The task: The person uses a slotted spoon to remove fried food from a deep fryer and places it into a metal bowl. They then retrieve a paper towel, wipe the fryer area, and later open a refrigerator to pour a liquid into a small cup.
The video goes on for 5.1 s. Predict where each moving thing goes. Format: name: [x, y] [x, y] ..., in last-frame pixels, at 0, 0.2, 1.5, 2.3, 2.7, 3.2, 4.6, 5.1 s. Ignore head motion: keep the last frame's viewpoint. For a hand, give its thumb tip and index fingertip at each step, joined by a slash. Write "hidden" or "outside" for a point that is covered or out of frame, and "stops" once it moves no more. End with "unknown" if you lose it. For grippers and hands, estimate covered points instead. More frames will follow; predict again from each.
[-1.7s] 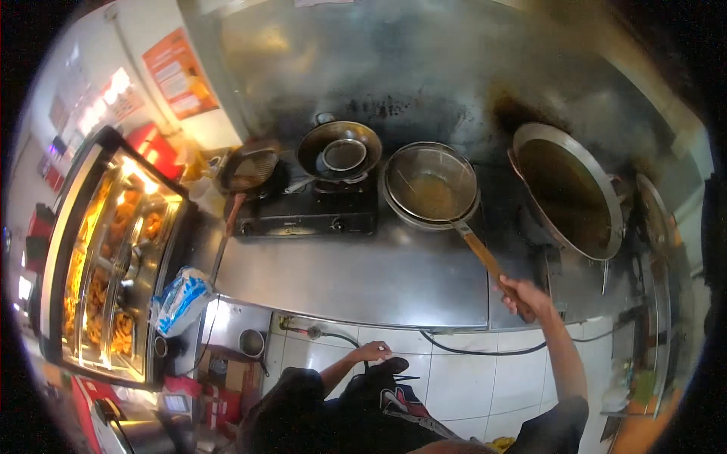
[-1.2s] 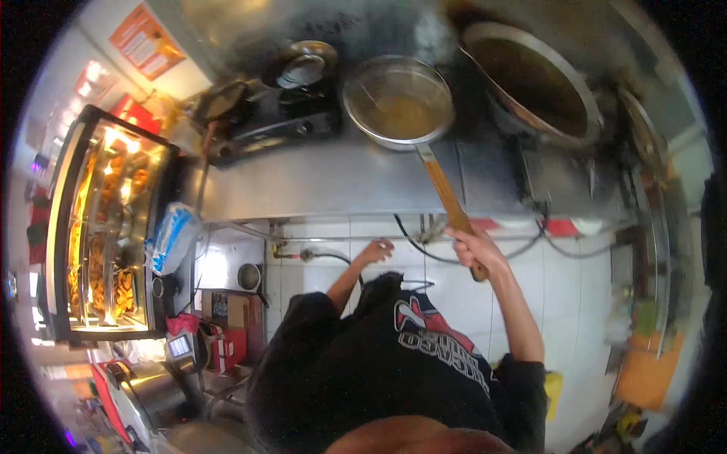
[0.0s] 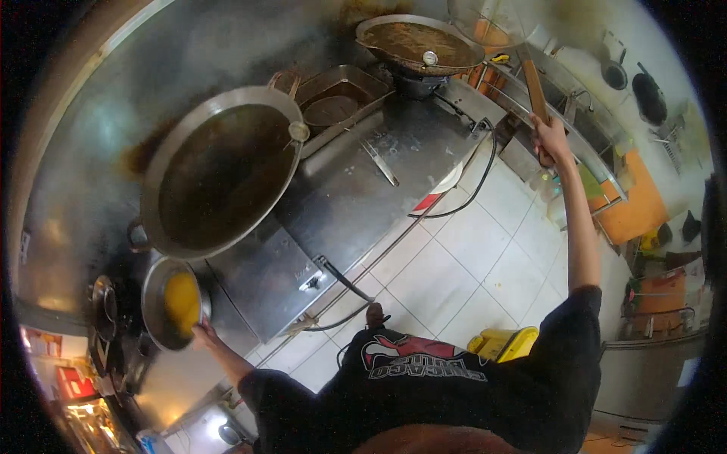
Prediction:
large mesh strainer with wooden handle: [526, 59] [513, 38] [495, 66] [478, 58] [487, 50] stops
steel bowl with yellow oil: [175, 303] [192, 313] [385, 200] [426, 161] [426, 163] [423, 162] [445, 135] [445, 135]
left hand: [197, 316]/[201, 317] [207, 326]/[211, 326] [438, 246]/[406, 269] [440, 186]/[412, 191] [447, 187]/[419, 195] [449, 181]/[436, 194] [451, 80]/[447, 81] [460, 193]/[468, 201]
right hand: [533, 116]/[538, 127] [522, 93]/[529, 97] [489, 59]/[481, 62] [495, 73]/[481, 75] [512, 78]/[506, 78] [512, 51]/[505, 55] [508, 65]/[497, 68] [509, 65]/[502, 67]

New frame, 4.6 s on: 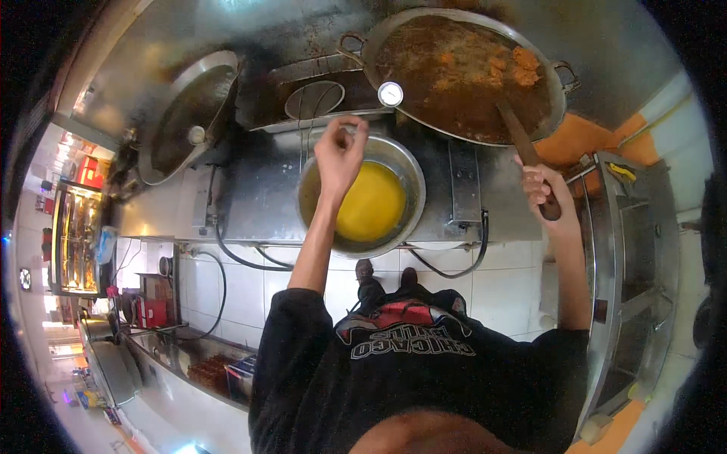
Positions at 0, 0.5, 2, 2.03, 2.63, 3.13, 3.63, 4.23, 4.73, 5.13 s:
large mesh strainer with wooden handle: [503, 108] [491, 113] [470, 107] [468, 108] [446, 103] [463, 112] [452, 114] [475, 138] [464, 128] [464, 130]
left hand: [361, 135]/[357, 134] [314, 263]/[319, 276] [325, 314]/[321, 317] [325, 317]/[321, 320] [322, 305]/[316, 307] [307, 312]/[301, 314] [308, 310]/[307, 313] [304, 287]/[298, 284] [339, 360]/[339, 361] [340, 383]/[341, 384]
right hand: [535, 168]/[517, 158] [516, 170]/[507, 163] [528, 184]/[516, 175] [527, 183]/[514, 175] [515, 158]/[482, 149] [500, 172]/[493, 167] [523, 167]/[493, 162] [521, 143]/[488, 132] [501, 136]/[464, 130] [507, 128]/[472, 125]

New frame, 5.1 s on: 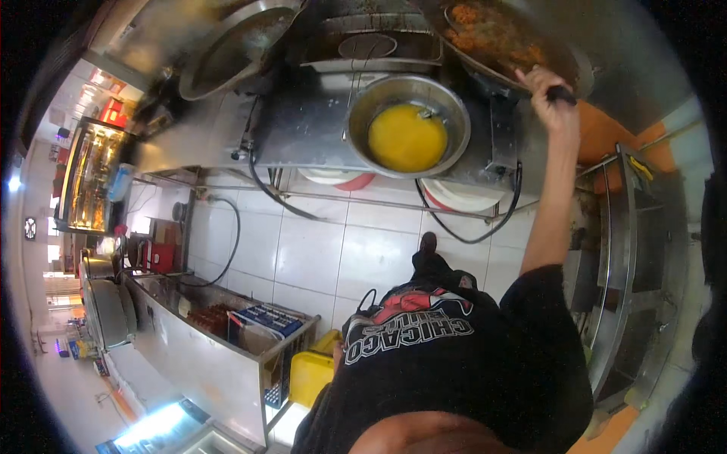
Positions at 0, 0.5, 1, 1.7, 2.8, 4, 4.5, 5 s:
large mesh strainer with wooden handle: [513, 68] [519, 84] stops
left hand: [349, 334]/[349, 336] [341, 319]/[340, 321] [311, 316]/[313, 319] [181, 295]/[184, 296] [155, 263]/[158, 265] [155, 264]/[158, 265] [155, 264]/[157, 265] [122, 245]/[126, 246]
right hand: [545, 74]/[517, 72] [513, 114]/[482, 105] [220, 177]/[220, 183] [157, 218]/[159, 218] [118, 187]/[119, 181] [119, 185]/[120, 182] [112, 186]/[115, 183] [97, 198]/[100, 200]

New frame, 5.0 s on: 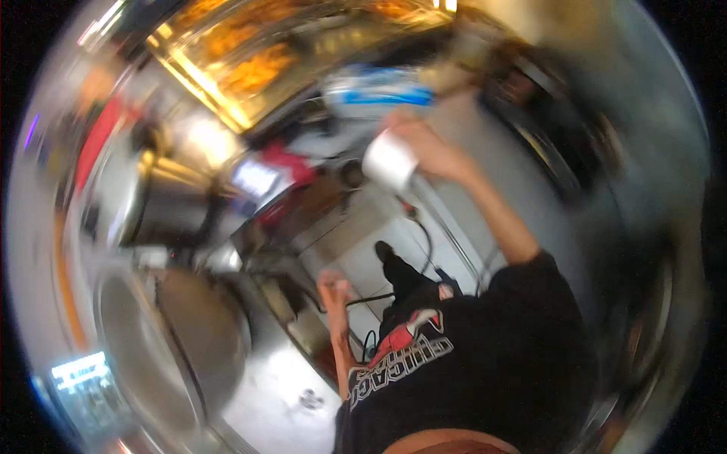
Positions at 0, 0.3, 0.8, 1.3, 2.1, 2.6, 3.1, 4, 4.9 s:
dial probe thermometer: hidden hidden hidden [609, 399] [609, 399] [609, 398] [614, 403] [622, 402] [602, 375]
white paper napkin: [390, 160] [477, 339] [529, 419] [567, 440] [613, 406] [613, 399] [617, 400] [624, 401] [597, 382]
left hand: [341, 288]/[331, 275] [481, 341]/[479, 336] [538, 427]/[539, 422] [576, 442]/[576, 436] [607, 408]/[611, 403] [610, 408]/[610, 407] [604, 410]/[604, 409] [589, 417]/[588, 416] [576, 406]/[573, 403]
right hand: [394, 131]/[385, 136] [512, 337]/[511, 327] [535, 426]/[534, 420] [577, 449]/[575, 438] [612, 410]/[614, 407] [610, 406]/[614, 402] [617, 407]/[617, 406] [625, 405]/[626, 402] [604, 394]/[612, 390]

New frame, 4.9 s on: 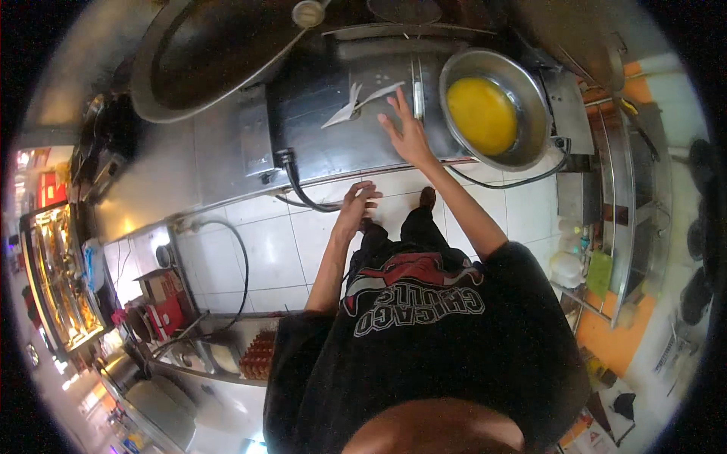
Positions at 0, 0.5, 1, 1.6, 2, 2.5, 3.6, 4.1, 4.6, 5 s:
large mesh strainer with wooden handle: [612, 90] [612, 90] [613, 77] [617, 83] [619, 82] [573, 59] [602, 61] [606, 65] [621, 82] [614, 143]
left hand: [370, 190]/[372, 186] [524, 172]/[525, 174] [568, 154]/[566, 153] [571, 156]/[567, 158] [545, 155]/[544, 154] [526, 153]/[525, 155] [581, 93]/[594, 118] [634, 93]/[631, 100] [646, 135]/[642, 132] [634, 226]/[631, 220]
right hand: [383, 119]/[401, 90] [641, 144]/[611, 118] [650, 122]/[630, 97] [641, 122]/[640, 123] [644, 111]/[640, 114] [593, 63]/[594, 72] [633, 90]/[624, 79] [650, 119]/[644, 111] [664, 175]/[662, 162] [637, 278]/[636, 278]

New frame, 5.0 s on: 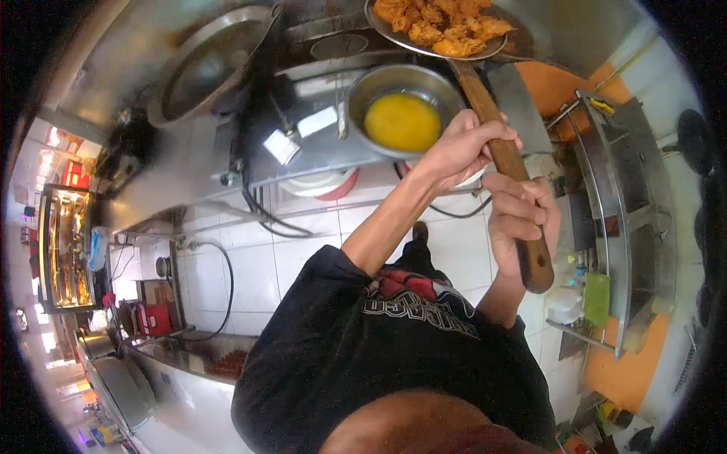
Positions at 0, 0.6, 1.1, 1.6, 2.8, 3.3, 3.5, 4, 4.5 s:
large mesh strainer with wooden handle: [461, 67] [404, 152] [414, 143] [414, 143] [414, 136] [404, 132] [403, 133] stops
small wire skimmer: [340, 59] [340, 59] [340, 59] hidden [536, 39] [460, 43] [454, 35] [481, 36] [489, 34]
left hand: [510, 130]/[508, 129] [427, 202]/[428, 208] [291, 195]/[305, 192] [260, 336]/[265, 332] [421, 221]/[403, 213] [365, 204]/[351, 206] stops
right hand: [531, 183]/[516, 175] [423, 240]/[410, 228] [325, 173]/[333, 167] [334, 109]/[341, 107] [562, 59]/[563, 58] [515, 52]/[519, 58] [506, 55]/[506, 58] stops

